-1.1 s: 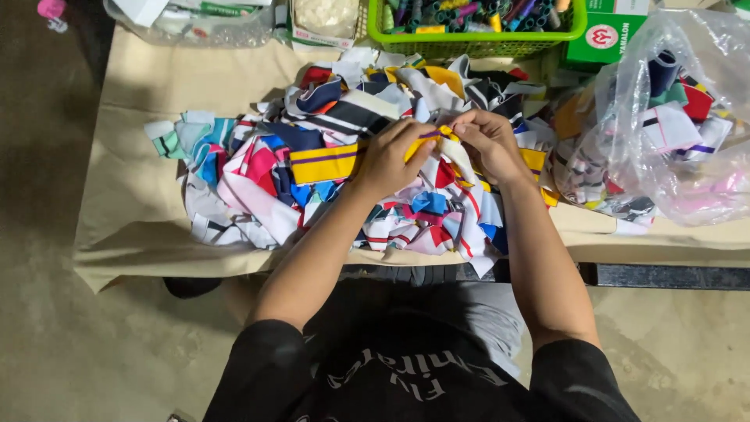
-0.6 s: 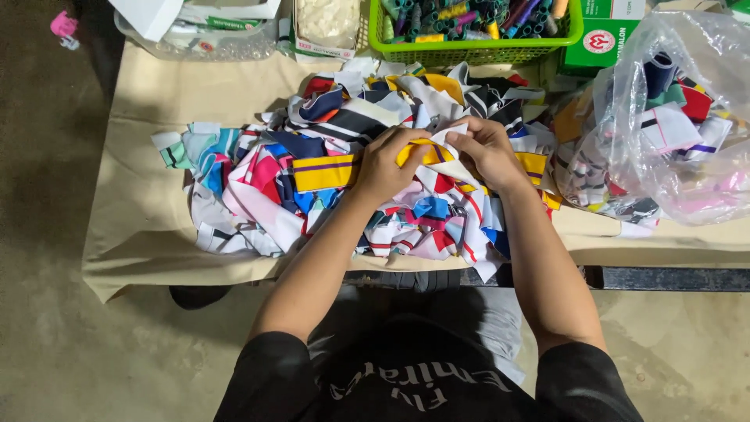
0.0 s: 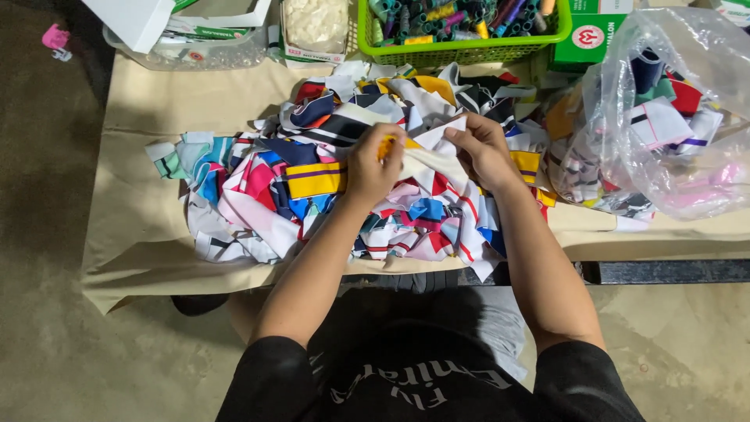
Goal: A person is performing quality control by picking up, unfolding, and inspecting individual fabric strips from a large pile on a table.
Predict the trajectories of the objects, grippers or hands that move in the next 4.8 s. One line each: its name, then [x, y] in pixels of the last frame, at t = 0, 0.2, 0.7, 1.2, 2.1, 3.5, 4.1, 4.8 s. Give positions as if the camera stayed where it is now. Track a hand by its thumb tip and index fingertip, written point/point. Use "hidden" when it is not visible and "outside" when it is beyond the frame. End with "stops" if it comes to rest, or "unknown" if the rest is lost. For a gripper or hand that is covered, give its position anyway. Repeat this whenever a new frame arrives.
yellow and white fabric strip with purple stripe: [404, 154] [391, 147] [403, 145] [406, 148] [393, 168] [396, 148] stops
left hand: [400, 138]/[404, 137] [364, 123]/[367, 117] [381, 133]/[387, 129] [392, 153]/[407, 131] [379, 126]/[370, 137] [400, 137]/[401, 127] [406, 140]/[397, 129] [409, 142]/[399, 135]
right hand: [446, 131]/[444, 133] [445, 130]/[440, 130] [474, 113]/[464, 116] [461, 116]/[453, 125] [393, 156]/[394, 158] [413, 129]/[410, 130] [412, 129]/[411, 130] [438, 123]/[439, 112]

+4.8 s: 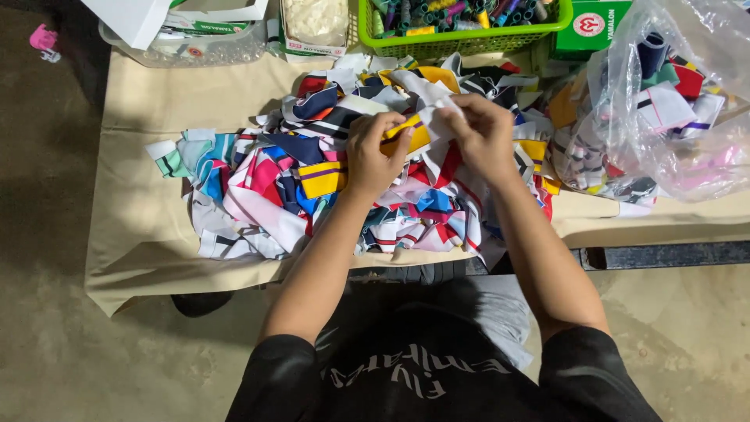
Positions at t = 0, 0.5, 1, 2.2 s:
yellow and white fabric strip with purple stripe: [401, 137] [423, 144] [429, 174] [404, 166]
left hand: [415, 130]/[404, 124] [424, 141]/[417, 145] [380, 227]/[385, 226] [291, 204]/[289, 203]
right hand: [443, 111]/[444, 100] [487, 117]/[486, 121] [542, 106]/[540, 105] [552, 100]/[551, 100]

